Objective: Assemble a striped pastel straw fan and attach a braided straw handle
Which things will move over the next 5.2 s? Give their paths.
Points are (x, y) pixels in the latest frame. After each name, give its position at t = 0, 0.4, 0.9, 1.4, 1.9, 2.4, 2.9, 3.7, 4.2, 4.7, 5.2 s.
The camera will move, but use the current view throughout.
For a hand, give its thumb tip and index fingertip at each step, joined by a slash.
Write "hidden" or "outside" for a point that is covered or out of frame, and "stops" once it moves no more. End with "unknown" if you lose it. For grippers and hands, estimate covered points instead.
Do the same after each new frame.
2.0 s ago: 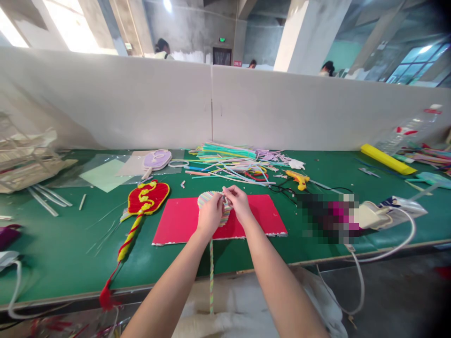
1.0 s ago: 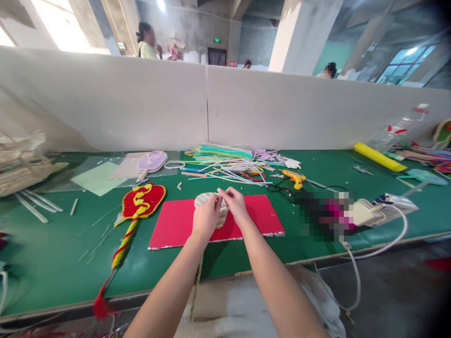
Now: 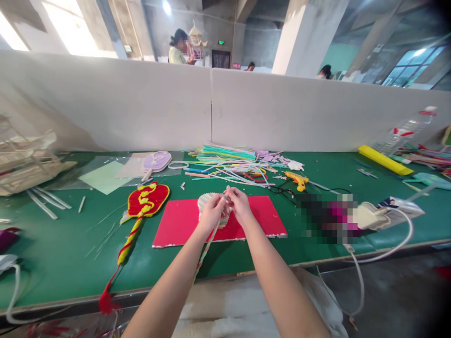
braided pastel straw strand: (210, 240) (207, 246) (208, 242) (208, 246) (207, 249) (217, 234) (214, 239) (219, 239) (208, 248) (214, 234) (214, 239)

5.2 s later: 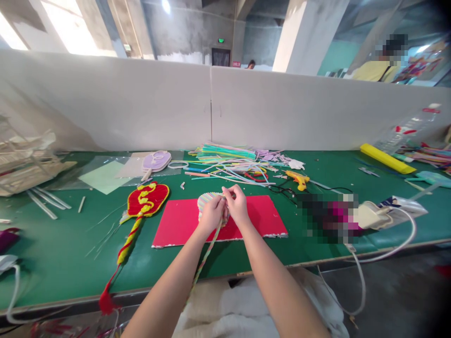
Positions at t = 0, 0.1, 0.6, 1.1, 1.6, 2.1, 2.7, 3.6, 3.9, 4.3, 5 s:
braided pastel straw strand: (214, 239) (213, 239) (212, 238) (214, 231) (208, 243) (213, 231) (211, 235) (214, 230) (212, 236) (221, 226) (217, 229)
right hand: (225, 189)/(227, 196) (225, 188)/(227, 196) (228, 188)/(228, 196) (232, 186)/(230, 194) (226, 189)/(227, 196) (229, 188)/(229, 195) (234, 185)/(233, 194) (227, 187)/(228, 196) (228, 187)/(229, 194) (232, 187)/(230, 194) (233, 186)/(231, 193)

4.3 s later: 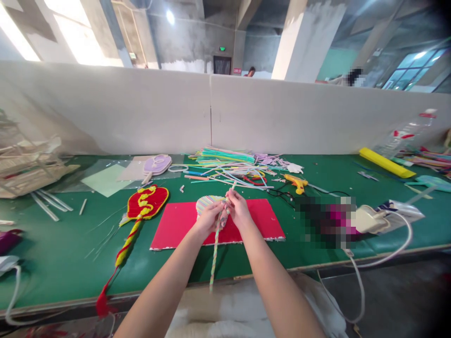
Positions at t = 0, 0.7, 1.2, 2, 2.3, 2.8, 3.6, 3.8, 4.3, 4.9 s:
braided pastel straw strand: (218, 228) (214, 231) (213, 228) (213, 230) (214, 229) (212, 232) (212, 232) (211, 234) (227, 203) (229, 195)
left hand: (227, 202)/(226, 209) (229, 205)/(229, 208) (224, 200)/(222, 202) (225, 201)/(224, 208) (226, 201)/(225, 208) (227, 203)/(227, 211) (231, 204)/(229, 209) (228, 203)/(226, 211) (219, 197)/(230, 201) (221, 204)/(222, 197)
right hand: (230, 190)/(228, 197) (230, 189)/(228, 196) (224, 190)/(222, 196) (225, 192)/(225, 197) (226, 191)/(226, 197) (227, 188)/(226, 196) (226, 190)/(229, 199) (226, 190)/(227, 198) (252, 185)/(247, 190) (240, 186)/(236, 190)

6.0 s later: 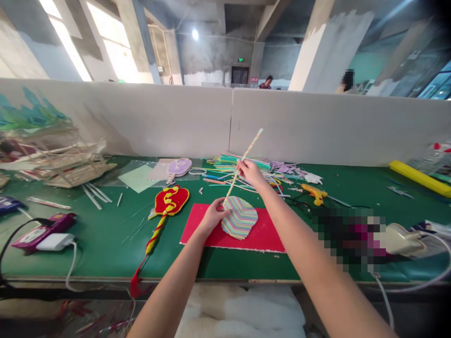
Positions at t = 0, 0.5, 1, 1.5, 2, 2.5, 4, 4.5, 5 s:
braided pastel straw strand: (242, 162) (228, 172) (231, 174) (230, 172) (242, 176) (252, 184) (248, 187) (243, 183) (239, 180)
striped pastel fan disc: (239, 217) (239, 217) (239, 217) (239, 217) (239, 216) (241, 215) (233, 205) (232, 203) (231, 202)
left hand: (232, 211)/(228, 200) (233, 211)/(232, 205) (231, 207)/(233, 205) (230, 205)/(235, 205) (232, 207)/(236, 207) (231, 205)/(233, 203) (222, 199)/(223, 195) (218, 197)/(219, 193) (217, 197)/(218, 193)
right hand: (237, 160)/(239, 170) (221, 170)/(226, 177) (225, 170)/(231, 177) (224, 169)/(229, 176) (241, 172)/(241, 176) (261, 180)/(257, 181) (263, 202)/(261, 197) (260, 203)/(258, 199) (255, 202)/(253, 203)

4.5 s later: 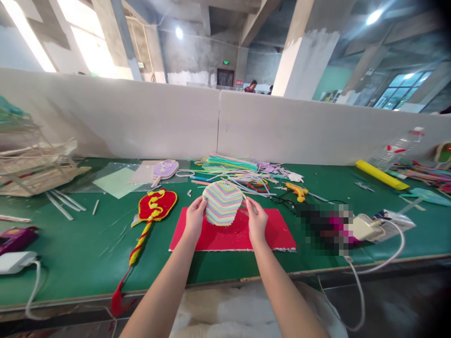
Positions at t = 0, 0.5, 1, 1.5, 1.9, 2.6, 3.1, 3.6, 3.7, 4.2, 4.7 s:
braided pastel straw strand: (233, 184) (229, 182) (229, 180) (229, 180) (230, 179) (229, 179) (226, 187) (223, 176) (227, 175) (233, 174) (251, 187)
striped pastel fan disc: (223, 204) (222, 203) (224, 203) (224, 203) (227, 202) (226, 201) (220, 213) stops
left hand: (208, 199)/(209, 195) (207, 199)/(208, 195) (210, 200)/(210, 197) (209, 200)/(210, 197) (213, 200)/(213, 198) (211, 200)/(210, 196) (211, 203)/(208, 200) (202, 199)/(195, 190) (205, 200)/(202, 192) (216, 204)/(219, 201) (228, 213)/(233, 207)
right hand: (250, 203)/(248, 199) (245, 202)/(242, 203) (244, 202)/(242, 203) (245, 202)/(245, 209) (246, 202)/(245, 206) (245, 202)/(245, 206) (245, 203)/(246, 208) (247, 201)/(244, 206) (246, 201)/(244, 206) (243, 202)/(242, 206) (239, 204)/(238, 207)

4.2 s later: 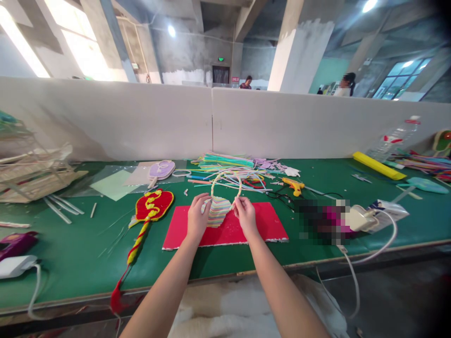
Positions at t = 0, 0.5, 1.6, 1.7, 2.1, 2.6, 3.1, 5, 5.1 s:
braided pastel straw strand: (226, 172) (245, 183) (242, 201) (243, 200) (245, 199) (253, 202) (254, 183) (262, 176) (257, 177)
left hand: (210, 202)/(213, 199) (222, 211)/(227, 204) (220, 206)/(219, 208) (222, 208)/(221, 206) (220, 209)/(223, 209) (221, 209)/(224, 210) (226, 201)/(229, 206) (225, 204)/(225, 208) (226, 208)/(227, 209)

